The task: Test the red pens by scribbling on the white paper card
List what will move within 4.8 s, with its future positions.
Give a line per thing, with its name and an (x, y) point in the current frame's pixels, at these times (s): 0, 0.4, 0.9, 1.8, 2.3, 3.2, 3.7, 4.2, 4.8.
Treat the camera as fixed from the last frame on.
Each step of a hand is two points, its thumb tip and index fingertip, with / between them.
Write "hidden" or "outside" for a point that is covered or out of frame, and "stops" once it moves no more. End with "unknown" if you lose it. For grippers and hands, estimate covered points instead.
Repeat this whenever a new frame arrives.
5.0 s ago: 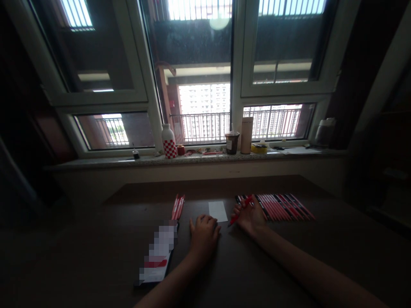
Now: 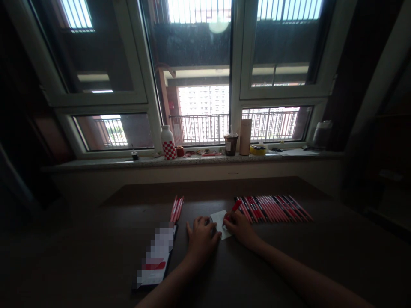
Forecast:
red pen: (232, 213) (236, 210) (241, 207) (234, 213) (233, 213) (223, 213) (219, 222) stops
white paper card: (222, 225) (222, 223) (220, 221) (213, 213) stops
left hand: (219, 233)/(218, 226) (216, 231)/(217, 224) (219, 230)/(220, 231) (215, 228)/(213, 220) (217, 229)/(216, 222) (211, 222)/(208, 210) (211, 223)/(214, 220) (210, 222)/(213, 219) (208, 222)/(205, 208)
right hand: (226, 221)/(225, 221) (224, 215)/(225, 215) (232, 210)/(231, 214) (230, 217)/(243, 194) (230, 217)/(241, 194) (234, 219)/(222, 212) (232, 223)/(218, 218) (230, 221)/(224, 219) (229, 222)/(224, 220)

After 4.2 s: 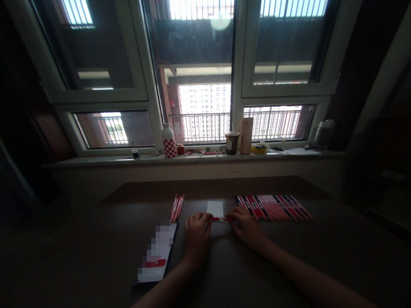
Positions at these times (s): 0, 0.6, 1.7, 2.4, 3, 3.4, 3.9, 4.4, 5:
red pen: (222, 220) (221, 217) (237, 205) (237, 204) (238, 204) (239, 204) (239, 204) (238, 208) (238, 208)
left hand: (210, 220)/(213, 217) (208, 220)/(205, 207) (216, 229)/(217, 223) (216, 230)/(217, 223) (215, 229)/(217, 223) (215, 230)/(217, 223) (214, 228)/(213, 218) (208, 224)/(200, 213) (194, 216)/(183, 207)
right hand: (230, 220)/(224, 217) (229, 221)/(224, 219) (239, 211)/(237, 209) (239, 211)/(237, 209) (240, 212)/(238, 210) (242, 211)/(240, 209) (240, 211)/(238, 208) (226, 223)/(220, 219) (226, 223)/(221, 220)

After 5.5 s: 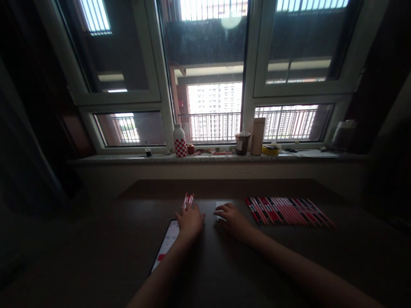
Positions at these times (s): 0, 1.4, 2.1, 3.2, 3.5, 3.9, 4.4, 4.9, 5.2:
light red pen: hidden hidden hidden (206, 205) (206, 210) (209, 211) (210, 212) (214, 212) (225, 213)
small bunch of red pens: (187, 204) (191, 205) (195, 205) (200, 205) stops
left hand: (203, 213)/(196, 204) (189, 210)/(193, 207) (197, 209)/(199, 207) (201, 209)/(200, 207) (202, 211)/(202, 212) (202, 213)/(203, 213) (200, 213)/(202, 212) (200, 212)/(204, 213) (210, 213)/(212, 212)
right hand: (221, 220)/(213, 215) (204, 210)/(192, 206) (208, 210)/(195, 206) (211, 212)/(199, 208) (211, 210)/(202, 208) (213, 211)/(204, 212) (214, 210)/(209, 212) (217, 210)/(213, 214) (226, 212)/(223, 214)

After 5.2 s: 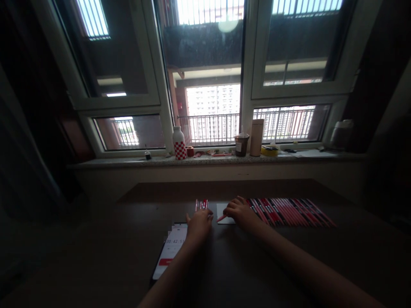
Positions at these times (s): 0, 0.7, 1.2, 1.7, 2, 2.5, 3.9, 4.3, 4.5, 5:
light red pen: (227, 215) (231, 224) stops
left hand: (211, 216)/(213, 214) (223, 226)/(226, 225) (222, 223)/(225, 223) (222, 224)/(226, 226) (220, 224)/(225, 226) (219, 225)/(226, 225) (223, 223)/(226, 216) (223, 222)/(227, 221) (220, 224)/(227, 223) (224, 222)/(225, 219)
right hand: (227, 214)/(224, 216) (234, 223)/(229, 221) (233, 223)/(232, 222) stops

